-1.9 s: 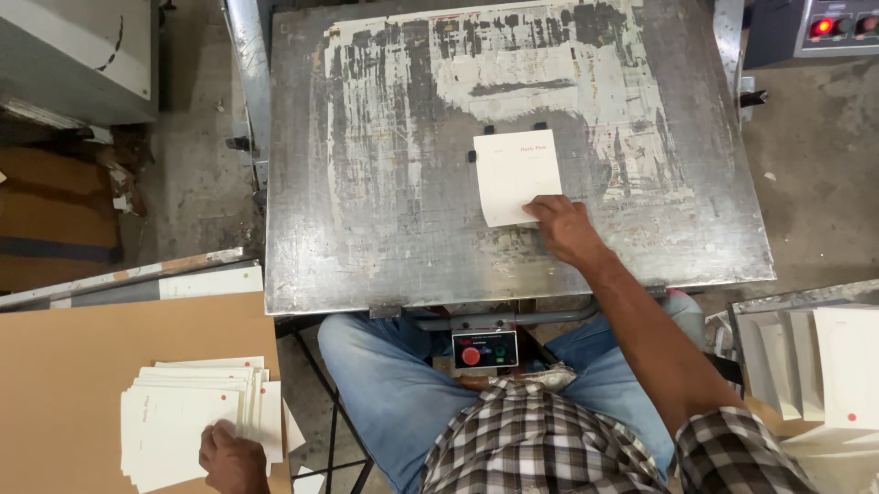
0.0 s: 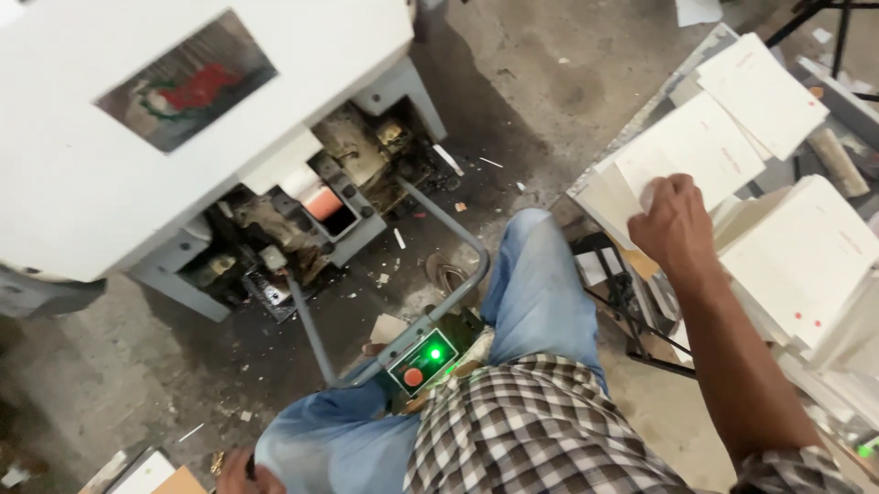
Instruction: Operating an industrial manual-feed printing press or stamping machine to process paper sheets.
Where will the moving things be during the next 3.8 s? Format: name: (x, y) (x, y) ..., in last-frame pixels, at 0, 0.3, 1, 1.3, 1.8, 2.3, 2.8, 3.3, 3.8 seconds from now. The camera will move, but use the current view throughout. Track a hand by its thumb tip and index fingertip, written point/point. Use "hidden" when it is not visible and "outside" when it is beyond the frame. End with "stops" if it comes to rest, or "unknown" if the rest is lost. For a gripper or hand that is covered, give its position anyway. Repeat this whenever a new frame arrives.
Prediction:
white printed paper sheet: hidden hidden (302, 228) (182, 301) outside outside outside stops
white printed paper sheet: (687, 158) (705, 160) (641, 87) (370, 185) (333, 224) (332, 223) (332, 229) (264, 188) hidden
left hand: (261, 464)/(253, 445) (292, 361)/(284, 342) (363, 256)/(361, 239) (238, 289)/(243, 271) outside outside outside outside (251, 457)/(239, 447)
right hand: (641, 220)/(651, 192) (694, 204)/(694, 198) (673, 137)/(667, 133) (439, 210)/(418, 195) (392, 249)/(366, 237) (390, 243)/(366, 234) (360, 262)/(354, 223) (303, 212)/(295, 173) (585, 209)/(602, 180)

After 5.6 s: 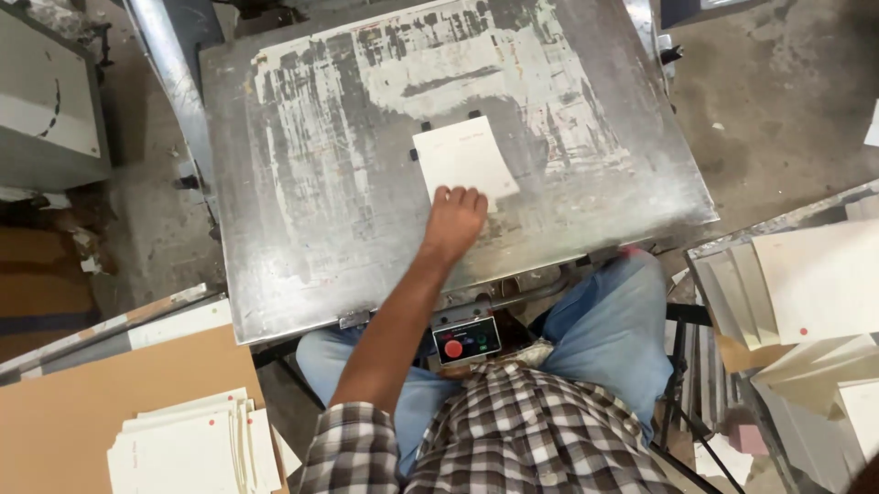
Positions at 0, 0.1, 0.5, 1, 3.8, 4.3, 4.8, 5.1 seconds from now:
white printed paper sheet: (464, 163) (456, 151) (170, 208) (155, 460) hidden (178, 455) stops
white printed paper sheet: hidden hidden (491, 191) (465, 172) hidden (469, 150) (466, 166) (271, 214)
white printed paper sheet: (821, 281) (821, 281) (821, 281) (821, 281) (869, 259) (869, 258) (632, 215) (496, 191)
left hand: (472, 214)/(475, 204) (455, 188)/(458, 180) (107, 242)/(119, 243) (182, 463)/(191, 477) (344, 311)/(346, 299) (484, 213)/(467, 174) (445, 185)/(454, 174) (232, 257)/(245, 237)

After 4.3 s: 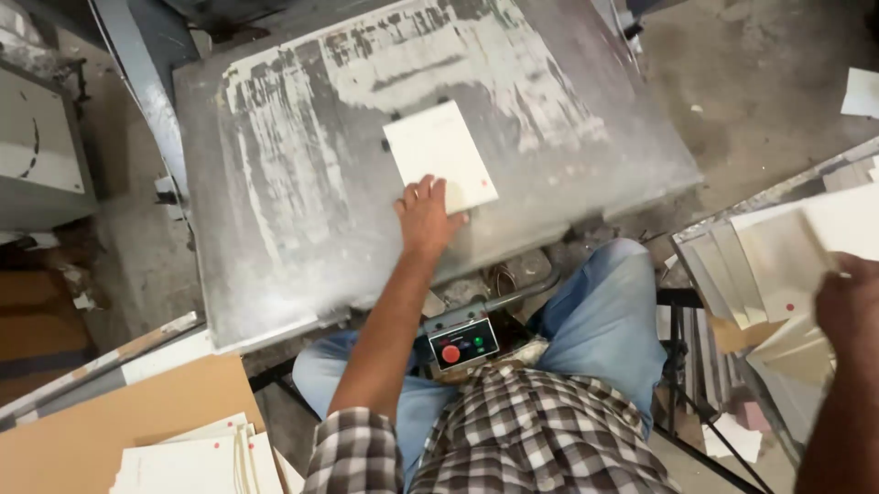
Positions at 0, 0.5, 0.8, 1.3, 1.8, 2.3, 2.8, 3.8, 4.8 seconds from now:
white printed paper sheet: (439, 158) (437, 173) (247, 235) outside outside outside stops
white printed paper sheet: (841, 233) (604, 209) (471, 195) (441, 181) (443, 180) (436, 171) (401, 153) (545, 55) (446, 183)
left hand: (463, 218)/(443, 180) (421, 193)/(429, 182) (212, 280)/(222, 259) outside (241, 485)/(228, 482) (244, 472)/(219, 473) (403, 247)/(384, 207) (300, 359)/(290, 347) (368, 456)/(367, 444)
right hand: (830, 277)/(824, 271) (775, 179)/(765, 168) (510, 229)/(489, 214) (484, 220)/(464, 206) (485, 219)/(466, 206) (484, 199)/(465, 192) (487, 188)/(470, 158) (598, 100)/(591, 66) (491, 223)/(469, 205)

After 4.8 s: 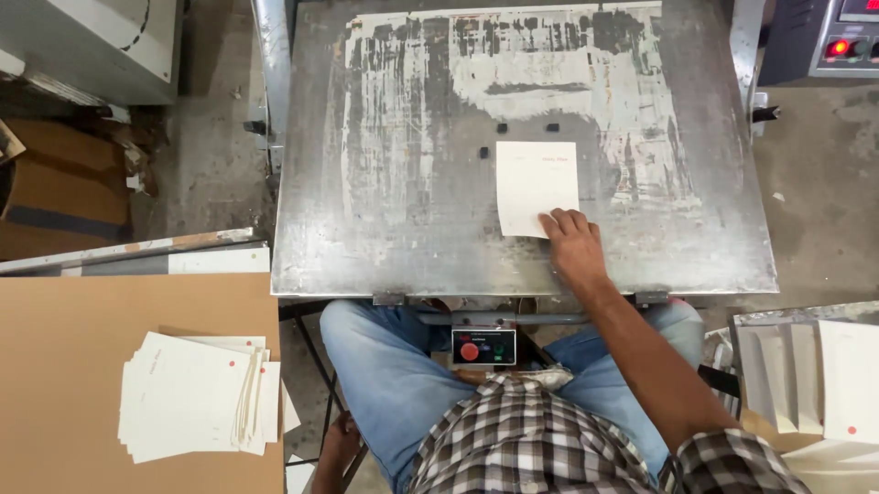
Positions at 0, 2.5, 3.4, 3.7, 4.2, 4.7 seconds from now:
white printed paper sheet: (537, 188) hidden hidden hidden (544, 122) (541, 170)
white printed paper sheet: (852, 381) (852, 381) outside outside outside (783, 288)
left hand: (356, 420)/(358, 409) (345, 330)/(344, 320) (403, 333)/(405, 323) (432, 319)/(436, 307) (542, 203)/(542, 177) (531, 217)/(541, 205)
right hand: (560, 241)/(545, 215) (736, 278)/(753, 270) (835, 378)/(865, 357) (835, 381)/(867, 367) (874, 397)/(873, 403) unknown

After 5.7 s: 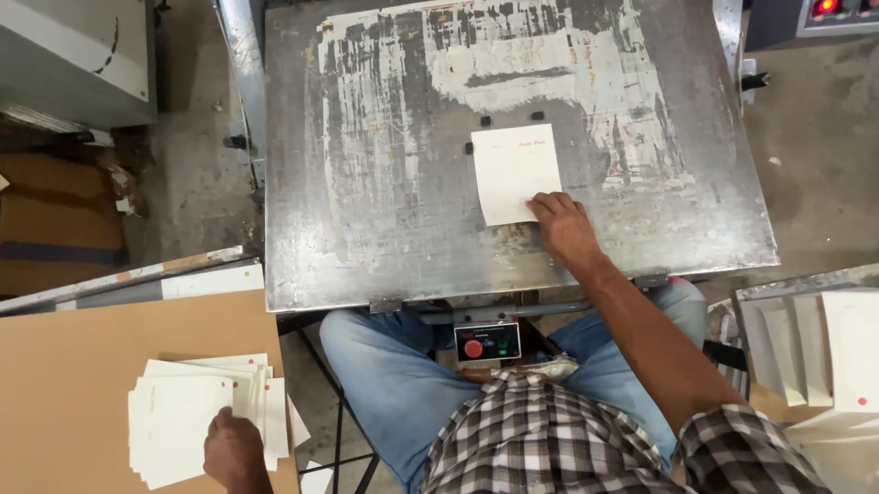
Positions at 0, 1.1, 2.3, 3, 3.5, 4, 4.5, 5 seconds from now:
white printed paper sheet: (183, 428) (231, 422) (231, 422) (231, 422) (231, 422) (231, 422) hidden hidden
white printed paper sheet: (516, 173) (514, 112) hidden (533, 106) (532, 165) (186, 259) (194, 429) (196, 431)
white printed paper sheet: (854, 351) (854, 351) outside outside outside (545, 189) (525, 169) (524, 175)
left hand: (229, 418)/(230, 414) (246, 404)/(227, 397) (323, 333)/(317, 325) (535, 197)/(533, 176) (517, 210)/(527, 196) (194, 326)/(201, 311) (242, 438)/(235, 426) (257, 428)/(232, 416)
right hand: (547, 223)/(532, 204) (515, 152)/(529, 107) (842, 341)/(873, 323) outside outside/(878, 287) (568, 246)/(556, 219) (559, 218)/(542, 198) (543, 234)/(540, 198)

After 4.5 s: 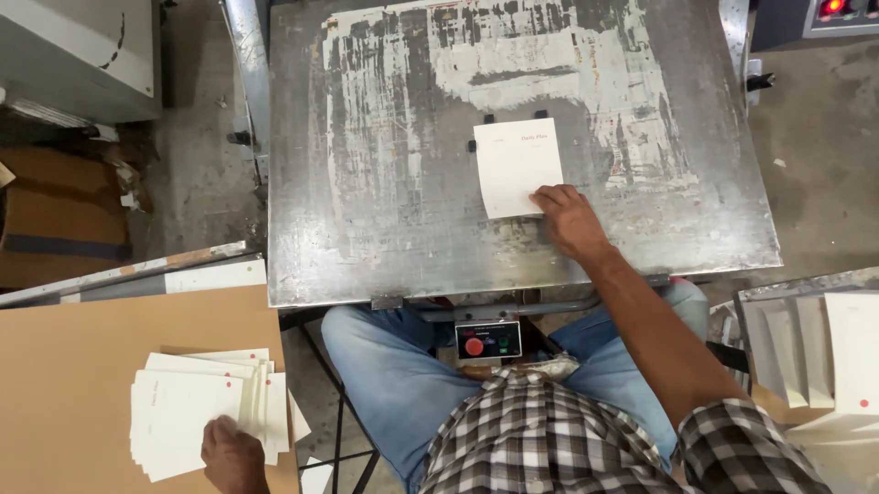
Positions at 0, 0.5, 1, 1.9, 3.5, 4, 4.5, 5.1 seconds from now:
white printed paper sheet: (518, 167) (517, 174) (512, 157) hidden (522, 164) (274, 194) (192, 416) (193, 415)
white printed paper sheet: (854, 353) (854, 353) (854, 353) outside hidden (548, 197) (517, 167) (517, 171)
left hand: (234, 433)/(227, 421) (249, 423)/(225, 411) (287, 383)/(275, 364) (364, 325)/(365, 311) (516, 217)/(522, 199) (259, 249)/(273, 229) (243, 418)/(230, 407) (252, 416)/(228, 402)
right hand: (552, 217)/(536, 197) (536, 233)/(533, 197) (505, 179)/(525, 145) (806, 348)/outside unknown

